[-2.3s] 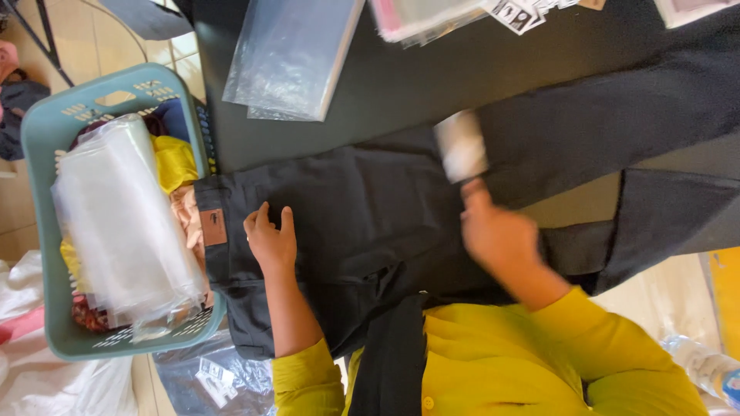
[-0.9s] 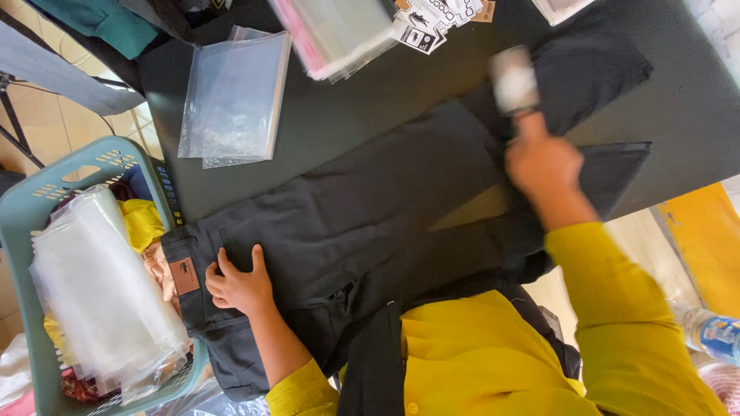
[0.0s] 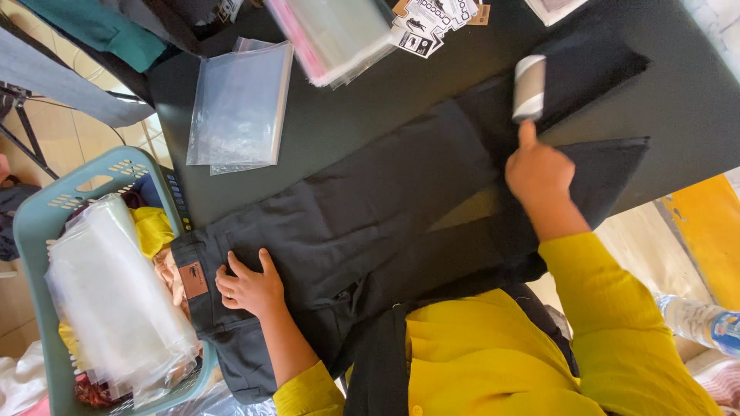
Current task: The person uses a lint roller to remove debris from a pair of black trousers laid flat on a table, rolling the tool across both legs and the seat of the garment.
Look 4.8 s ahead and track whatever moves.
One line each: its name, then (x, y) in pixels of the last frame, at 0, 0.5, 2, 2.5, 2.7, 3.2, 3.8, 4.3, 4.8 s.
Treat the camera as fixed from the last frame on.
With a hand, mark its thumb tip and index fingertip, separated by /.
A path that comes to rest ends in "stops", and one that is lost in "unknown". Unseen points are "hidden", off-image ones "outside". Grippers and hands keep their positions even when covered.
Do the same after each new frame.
lint roller: (528, 95) (377, 253) (543, 95) (506, 39) (514, 34) (494, 36) (581, 130) (619, 46) (529, 83)
black trousers: (393, 248) (393, 248) (350, 225) (349, 231) (326, 229) (301, 199) (333, 221) (365, 183) (349, 184)
left hand: (261, 253)/(231, 257) (263, 253)/(231, 255) (252, 208)/(215, 195) (256, 203)/(249, 202) (209, 190)/(197, 188) (227, 167)/(189, 147) (325, 221)/(316, 212) (358, 234)/(325, 207) (308, 288)/(303, 265)
right hand: (519, 156)/(528, 131) (431, 269)/(423, 255) (574, 122)/(573, 101) (544, 75)/(531, 68) (562, 47)/(553, 32) (533, 63)/(531, 44) (613, 153)/(616, 144) (620, 80)/(626, 69) (582, 108)/(573, 92)

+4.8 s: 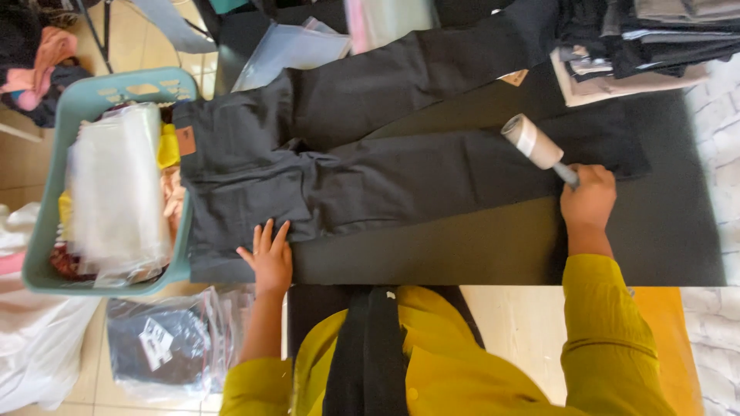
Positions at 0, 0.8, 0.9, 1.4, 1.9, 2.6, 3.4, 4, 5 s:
lint roller: (538, 148) (490, 177) (482, 180) (491, 175) (487, 173) (490, 168) (559, 149) (513, 147) (410, 176)
left hand: (283, 247)/(286, 225) (248, 255)/(233, 234) (243, 252)/(230, 234) (244, 244)/(243, 235) (269, 228)/(241, 210) (268, 225)/(251, 212) (268, 239)/(263, 236) (243, 249)/(243, 238) (298, 215)/(272, 193)
right hand: (575, 185)/(571, 169) (509, 227)/(513, 207) (500, 226)/(504, 209) (500, 223)/(509, 208) (500, 225)/(507, 209) (498, 206)/(516, 199) (559, 195)/(565, 205) (507, 192)/(523, 192) (434, 214)/(437, 213)

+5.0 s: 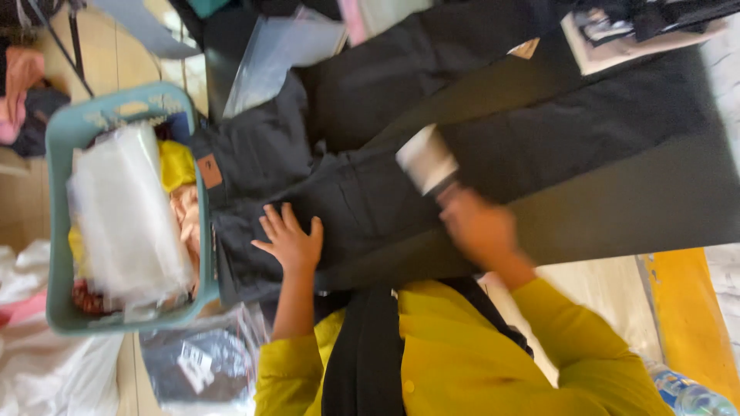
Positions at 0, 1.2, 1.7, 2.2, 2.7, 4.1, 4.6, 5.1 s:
lint roller: (431, 168) (571, 111) (466, 127) (382, 174) (344, 193) (328, 222) (325, 220) (362, 200)
left hand: (318, 219)/(288, 201) (274, 237)/(246, 223) (291, 239)/(265, 217) (284, 237)/(259, 220) (285, 238)/(260, 221) (278, 237)/(261, 222) (270, 237)/(260, 222) (267, 237)/(260, 222)
right hand: (461, 203)/(463, 202) (548, 151)/(559, 150) (469, 172)/(477, 160) (407, 214)/(409, 199) (374, 223)/(368, 207) (366, 248)/(357, 230) (362, 247)/(357, 233) (389, 240)/(387, 224)

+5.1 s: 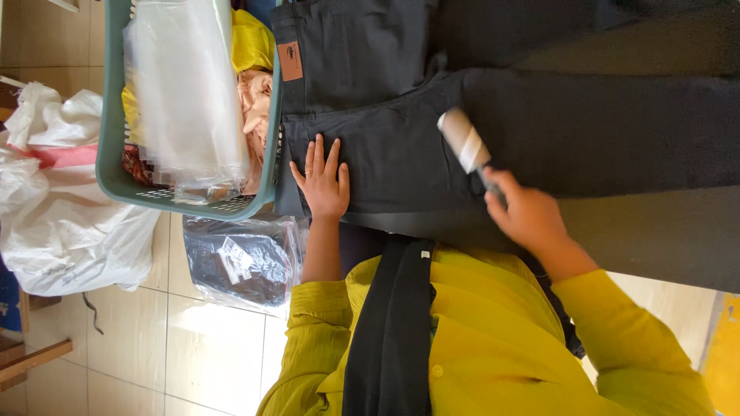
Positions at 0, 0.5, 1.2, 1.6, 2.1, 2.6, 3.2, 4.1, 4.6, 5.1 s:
lint roller: (467, 147) (505, 151) (680, 123) (494, 179) (585, 134) (722, 126) (651, 120) outside outside outside
black trousers: (480, 92) (480, 92) (480, 92) (480, 92) (480, 92) (480, 92) (466, 111) stops
left hand: (343, 159)/(338, 138) (360, 164)/(355, 140) (409, 170)/(399, 140) (406, 167)/(395, 138) (374, 168)/(352, 140) (328, 185)/(292, 175) (290, 182)/(280, 188) (377, 171)/(352, 140) stops
right hand: (486, 202)/(487, 182) (518, 210)/(519, 193) (658, 187)/(672, 167) (526, 224)/(522, 208) (576, 196)/(588, 184) (675, 184)/(695, 170) (635, 185)/(649, 181) outside outside outside

